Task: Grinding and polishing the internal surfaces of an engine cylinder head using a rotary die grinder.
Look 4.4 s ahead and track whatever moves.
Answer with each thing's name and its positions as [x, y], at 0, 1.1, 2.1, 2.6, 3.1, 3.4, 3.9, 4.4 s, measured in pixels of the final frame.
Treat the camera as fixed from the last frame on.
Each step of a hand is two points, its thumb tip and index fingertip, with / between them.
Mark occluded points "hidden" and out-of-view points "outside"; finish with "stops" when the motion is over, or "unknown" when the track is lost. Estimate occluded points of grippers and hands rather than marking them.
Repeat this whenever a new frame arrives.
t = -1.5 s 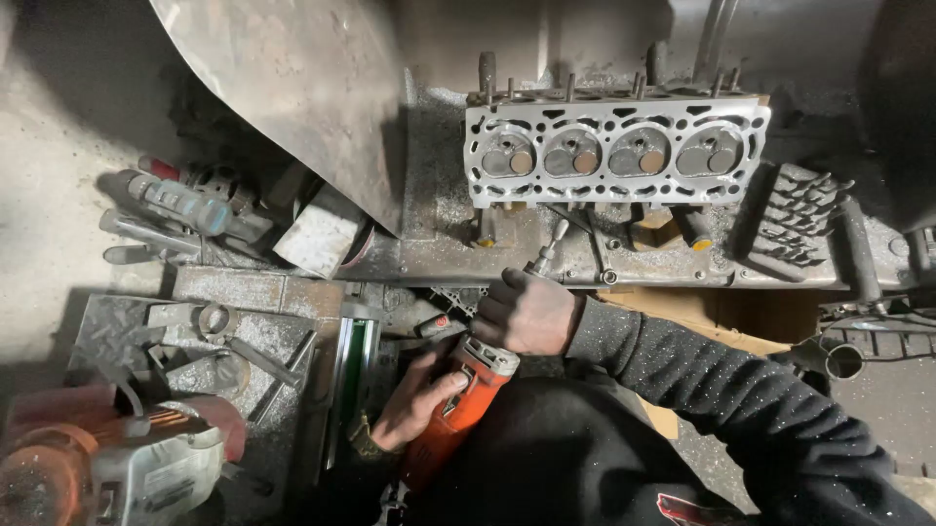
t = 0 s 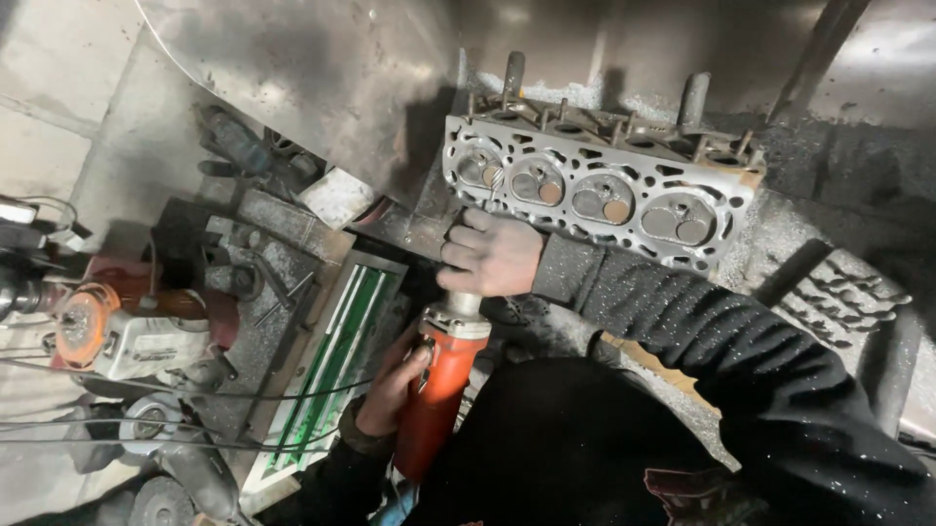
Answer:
orange die grinder: [446, 365] [492, 401] [495, 398] [457, 351] [461, 362] [494, 409] [563, 445] [578, 453]
left hand: [426, 353]/[438, 315] [479, 389]/[498, 361] [495, 374]/[512, 371] [480, 324]/[490, 323] [475, 340]/[492, 324] [496, 379]/[509, 374] [540, 413]/[537, 389] [571, 442]/[559, 403]
right hand: [457, 272]/[459, 269] [524, 325]/[540, 323] [528, 322]/[542, 321] [527, 299]/[537, 286] [527, 330]/[534, 291] [532, 346]/[536, 318] [591, 380]/[550, 340] [565, 361]/[544, 350]

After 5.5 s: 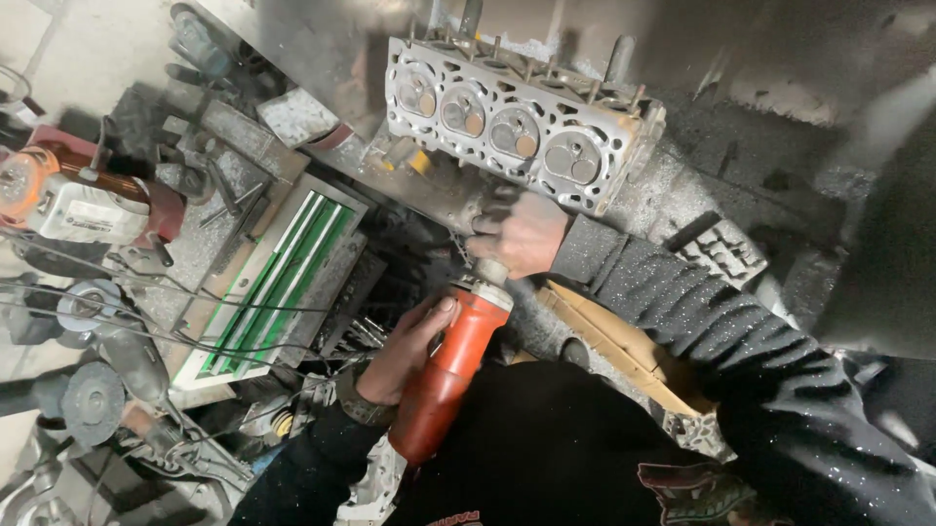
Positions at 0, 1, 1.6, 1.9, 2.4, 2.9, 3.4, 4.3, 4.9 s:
orange die grinder: [464, 336] [358, 326] [331, 262] [347, 205] [370, 159] [339, 152] [359, 171] stops
metal engine cylinder head: [516, 120] [516, 120] [516, 120] [516, 120] [516, 120] [516, 120] [501, 122] [513, 140] [569, 128]
left hand: [455, 305]/[467, 300] [360, 361]/[383, 307] [346, 280]/[340, 252] [363, 214]/[349, 196] [388, 163]/[371, 151] [344, 154]/[337, 132] [362, 101]/[370, 94] outside outside
right hand: [477, 256]/[471, 243] [377, 263]/[392, 265] [492, 370]/[497, 343] [526, 328]/[533, 310] [562, 202]/[570, 193] [595, 109]/[619, 104] [641, 91]/[632, 103] [667, 179]/[658, 170] [618, 269]/[616, 231]

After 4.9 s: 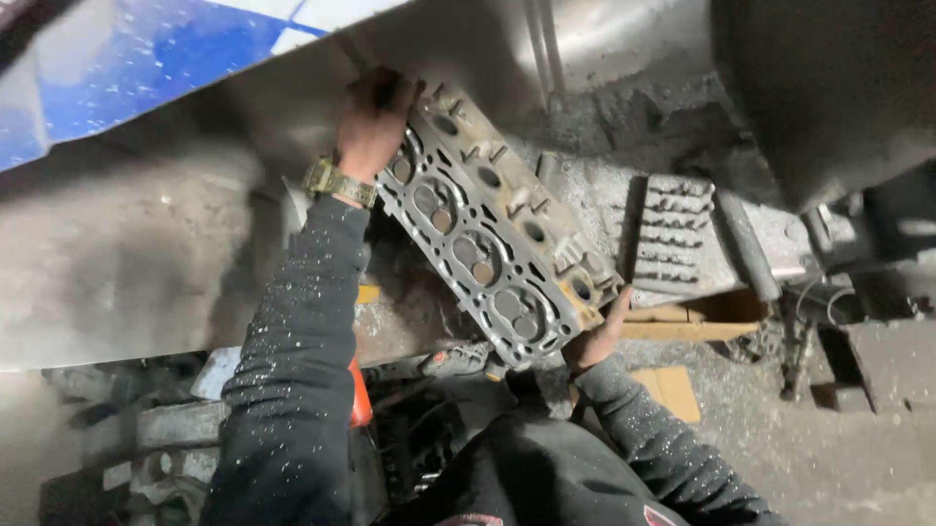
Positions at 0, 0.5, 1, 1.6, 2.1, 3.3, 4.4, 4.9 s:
orange die grinder: [355, 377] [355, 377] [355, 377] [355, 377] [355, 377] [308, 425] outside outside
metal engine cylinder head: [494, 226] [527, 251] [519, 253] [477, 244] stops
left hand: [414, 81]/[416, 102] [489, 103]/[490, 124] [435, 109]/[438, 134] outside outside [403, 373]/[386, 380] [567, 450]/[602, 442] [622, 428]/[607, 431]
right hand: [630, 299]/[596, 269] [611, 357]/[589, 334] [668, 316]/[648, 278] [597, 373]/[602, 377] [626, 411]/[611, 387] [543, 501]/[539, 481] outside/[617, 469] [688, 506]/[665, 428]

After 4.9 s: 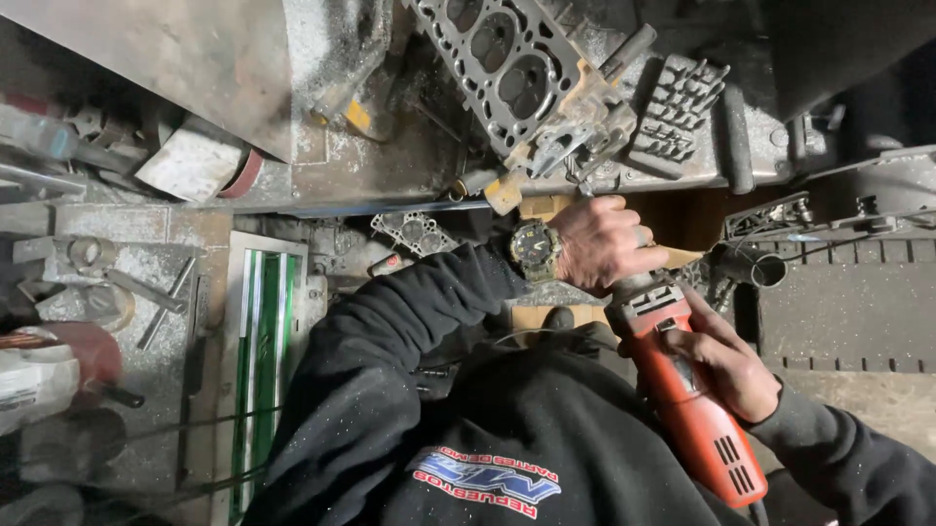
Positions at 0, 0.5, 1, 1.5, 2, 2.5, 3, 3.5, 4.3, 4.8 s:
orange die grinder: [670, 354] [678, 334] [681, 327] [678, 330] [678, 329] [680, 328] [669, 331] [684, 332] [682, 335] [689, 332]
left hand: [653, 253]/[638, 254] [658, 219]/[630, 236] [657, 234]/[632, 235] [651, 232]/[641, 235] [649, 241]/[637, 241] [651, 233]/[638, 236] [651, 243]/[640, 246] [656, 234]/[636, 243] [653, 243]/[642, 247] [656, 241]/[646, 244]
right hand: [683, 347]/[668, 289] [693, 322]/[672, 270] [691, 324]/[670, 274] [681, 327]/[654, 277] [677, 329]/[653, 277] [691, 325]/[671, 276] [684, 332]/[658, 283] [693, 325]/[670, 277] [682, 329]/[656, 284] [688, 327]/[664, 282]

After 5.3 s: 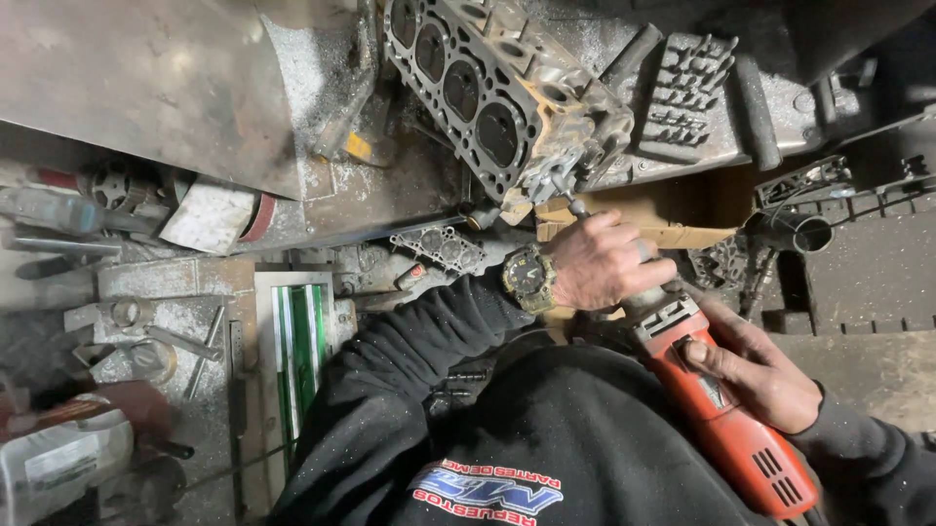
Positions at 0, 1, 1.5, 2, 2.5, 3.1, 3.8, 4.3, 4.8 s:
orange die grinder: [690, 365] [530, 379] [528, 376] [530, 369] [535, 372] [536, 374] [567, 364] [577, 366] [578, 367]
left hand: [661, 260]/[649, 266] [565, 313]/[552, 305] [557, 304]/[548, 300] [556, 302]/[546, 299] [560, 304]/[548, 300] [558, 297]/[549, 296] [581, 290]/[570, 291] stops
right hand: [697, 355]/[675, 301] [519, 379]/[557, 331] [518, 381]/[556, 330] [520, 378]/[556, 326] [522, 378]/[557, 326] [531, 382]/[562, 327] [559, 377]/[579, 322] [570, 379]/[586, 320] [572, 380]/[589, 320]

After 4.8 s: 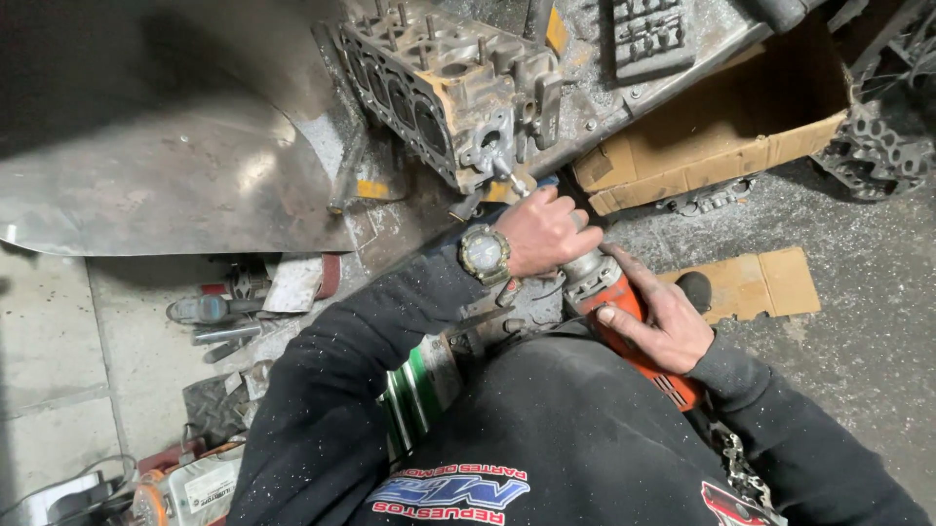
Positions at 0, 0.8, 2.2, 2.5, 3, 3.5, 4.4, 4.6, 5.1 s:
orange die grinder: [611, 302] [626, 297] [661, 290] [656, 289] [657, 289] [654, 279] stops
left hand: [590, 226]/[580, 232] [596, 222]/[589, 229] [612, 219]/[614, 223] [587, 239]/[608, 225] [591, 233]/[608, 226] [609, 215]/[610, 220] [621, 204]/[621, 209] stops
right hand: [603, 318]/[608, 251] [622, 311]/[618, 248] [655, 300]/[642, 238] [655, 301]/[641, 240] [655, 302]/[642, 240] [654, 297]/[640, 234] [657, 296]/[648, 232] stops

